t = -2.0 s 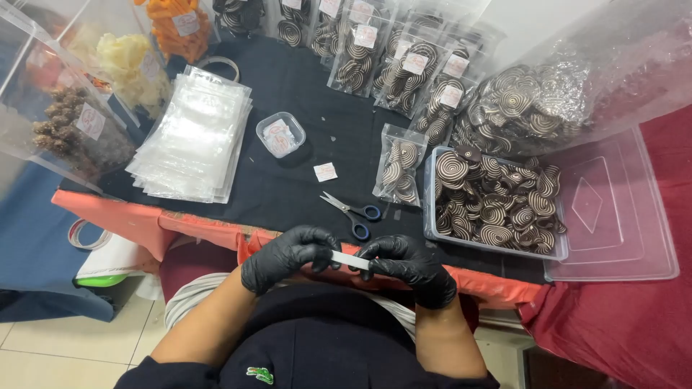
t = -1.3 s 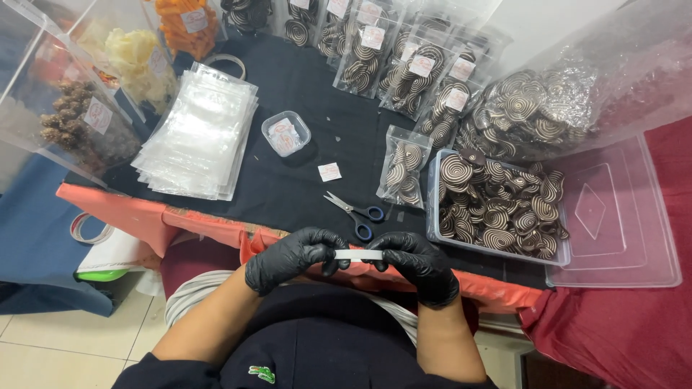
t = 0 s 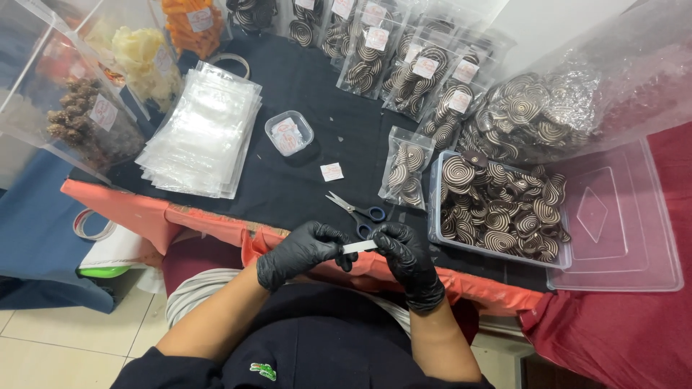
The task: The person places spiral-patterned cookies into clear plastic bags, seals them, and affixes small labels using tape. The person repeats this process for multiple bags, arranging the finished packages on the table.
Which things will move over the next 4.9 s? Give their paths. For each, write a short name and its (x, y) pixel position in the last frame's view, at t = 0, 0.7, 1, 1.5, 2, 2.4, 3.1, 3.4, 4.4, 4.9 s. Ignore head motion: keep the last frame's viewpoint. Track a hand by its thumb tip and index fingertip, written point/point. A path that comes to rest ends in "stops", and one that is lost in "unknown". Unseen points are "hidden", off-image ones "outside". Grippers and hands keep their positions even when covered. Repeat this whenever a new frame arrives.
roll of clear tape: (360, 247) (365, 245) (364, 246) (370, 240) (366, 250) (371, 244) (365, 241) (364, 241) (364, 241) (371, 236)
left hand: (351, 247)/(357, 245) (356, 249)/(362, 246) (356, 250)/(362, 244) (357, 249)/(363, 242) (364, 252)/(367, 249) (362, 249)/(367, 244) (359, 248)/(364, 242) (354, 247)/(363, 242) (360, 244)/(365, 237) (364, 237)/(369, 236)
right hand: (376, 232)/(371, 237) (369, 232)/(367, 230) (372, 235)/(371, 234) (395, 222)/(390, 228) (368, 227)/(367, 237) (374, 213)/(376, 233) (379, 217)/(380, 229) (380, 218)/(380, 231) (374, 220)/(376, 231) (380, 213)/(382, 228)

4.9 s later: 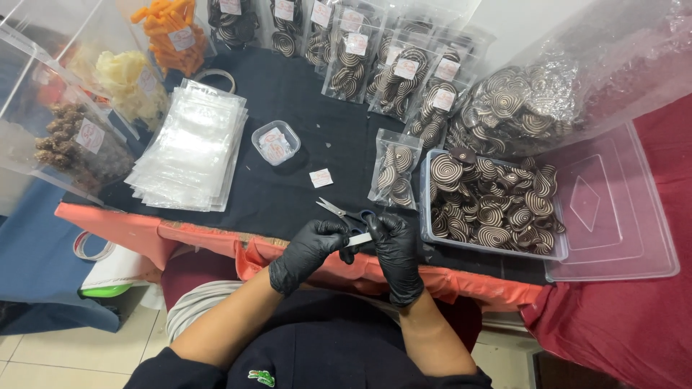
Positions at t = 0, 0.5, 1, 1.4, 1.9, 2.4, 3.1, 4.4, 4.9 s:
roll of clear tape: (360, 239) (358, 238) (356, 240) (358, 241) (366, 232) (339, 224) (286, 206) hidden hidden
left hand: (351, 241)/(357, 239) (350, 239)/(353, 238) (351, 244)/(357, 241) (349, 246)/(355, 244) (358, 249)/(365, 240) (353, 248)/(354, 234) (301, 220)/(299, 200) (306, 174)/(296, 174) (300, 173)/(282, 177)
right hand: (369, 216)/(372, 230) (366, 216)/(368, 232) (367, 217)/(368, 232) (366, 218)/(367, 233) (382, 208)/(377, 213) (357, 229)/(368, 219) (374, 175)/(365, 180) (311, 190)/(311, 165) (301, 203)/(308, 172)

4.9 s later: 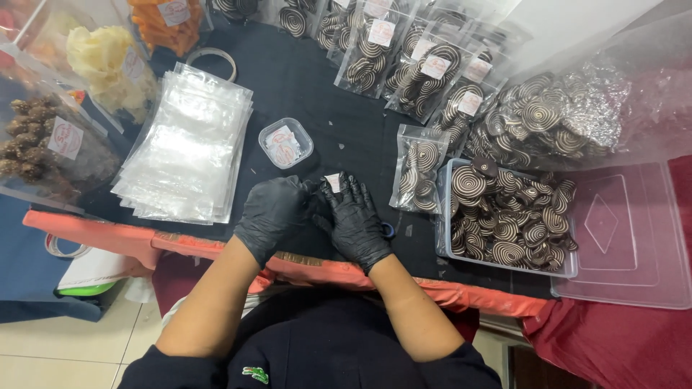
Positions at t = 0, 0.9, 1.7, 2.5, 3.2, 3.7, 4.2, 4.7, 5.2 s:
blue-handled scissors: (386, 229) (350, 239) (343, 222) (384, 251) stops
small white label with red print: (333, 183) (336, 189) (336, 189) (336, 189) (327, 208) (432, 243) (439, 239) (422, 196) (428, 201)
clear bag of spiral cookies: (418, 170) (418, 170) (418, 170) (418, 170) (418, 170) (418, 170) (414, 171) (417, 202) (422, 210)
left hand: (320, 193)/(298, 194) (313, 209)/(308, 197) (297, 224)/(303, 201) (325, 249)/(327, 245) (326, 253)/(324, 249) (411, 189)/(387, 165) (428, 186)/(407, 150) (426, 220)/(403, 168) (435, 202)/(417, 176)
right hand: (314, 218)/(322, 182) (346, 254)/(340, 240) (337, 229)/(333, 231) (363, 212)/(360, 204) (341, 214)/(345, 206) (447, 255)/(452, 252) (456, 249)/(458, 243) (433, 207)/(437, 202) (441, 207)/(451, 210)

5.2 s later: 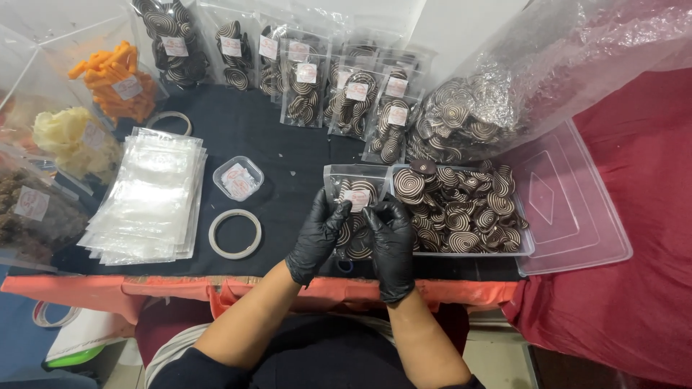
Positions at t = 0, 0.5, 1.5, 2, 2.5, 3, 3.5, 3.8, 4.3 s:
small white label with red print: (356, 200) (358, 203) (336, 205) (326, 135) (254, 63) (262, 61) stops
clear bag of spiral cookies: (356, 210) (356, 212) (337, 219) (329, 147) (259, 73) (266, 75) stops
left hand: (357, 197)/(343, 179) (356, 203)/(349, 182) (315, 199)/(315, 189) (303, 192)/(304, 179) (310, 201)/(300, 175) (309, 199)/(300, 173) (309, 199)/(301, 171) (315, 202)/(306, 176) (325, 212)/(310, 186)
right hand: (367, 203)/(378, 204) (376, 202)/(384, 198) (353, 198)/(356, 200) (330, 121)/(337, 110) (260, 50)/(258, 35) (268, 46)/(272, 31) (259, 52)/(259, 29) (181, 141)/(181, 114) (198, 134)/(199, 130)

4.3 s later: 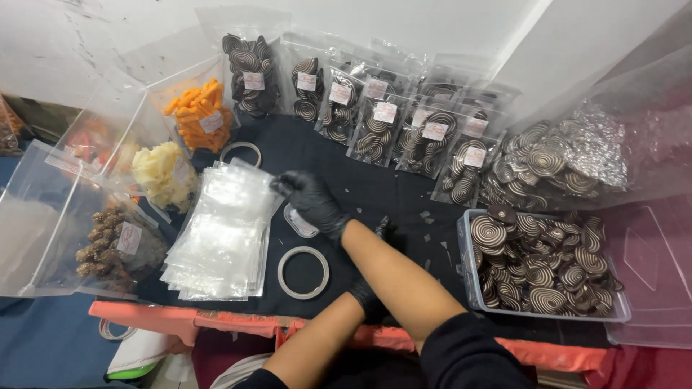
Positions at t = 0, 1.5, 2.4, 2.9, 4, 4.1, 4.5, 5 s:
clear zip bag: (240, 200) (429, 268) (457, 277) (452, 274) (476, 290) (474, 294) (442, 297) (449, 291)
left hand: (394, 256)/(381, 228) (410, 284)/(409, 276) (445, 305)/(452, 303) (451, 321)/(440, 297) (395, 289)/(394, 243) (413, 306)/(410, 242) (445, 329)/(465, 271) (455, 309)/(440, 256)
right hand: (282, 176)/(284, 172) (433, 307)/(441, 281) (446, 315)/(446, 286) (475, 299)/(474, 286) (497, 323)/(492, 316) (500, 323)/(494, 318) (468, 326)/(469, 312) (580, 296)/(586, 281)

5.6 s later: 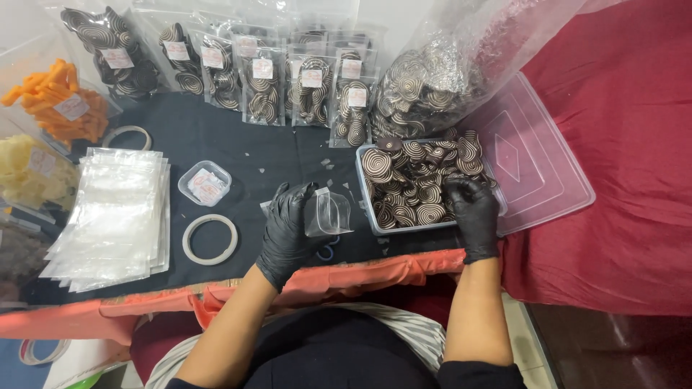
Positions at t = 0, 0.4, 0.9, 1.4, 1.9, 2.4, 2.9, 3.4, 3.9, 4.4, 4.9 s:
spiral cookie: hidden hidden hidden (448, 173) (388, 203) hidden hidden hidden hidden hidden (300, 214)
spiral cookie: hidden hidden hidden hidden hidden hidden hidden hidden (435, 185) (362, 219) (342, 222)
left hand: (339, 233)/(315, 185) (340, 234)/(315, 186) (338, 237)/(317, 185) (337, 237)/(316, 186) (342, 242)/(323, 184) (344, 241)/(320, 184) (341, 239)/(319, 183) (342, 242)/(325, 182) (339, 242)/(322, 180) (350, 244)/(331, 188) (329, 229)/(290, 178)
right hand: (452, 187)/(453, 176) (455, 193)/(464, 176) (442, 188)/(448, 169) (439, 182)/(451, 166) (381, 204)/(378, 176) (403, 207)/(402, 197) (412, 184)/(418, 173) (366, 220)/(369, 204) (444, 189)/(450, 176) (375, 227)/(371, 222) (366, 229)/(365, 218)

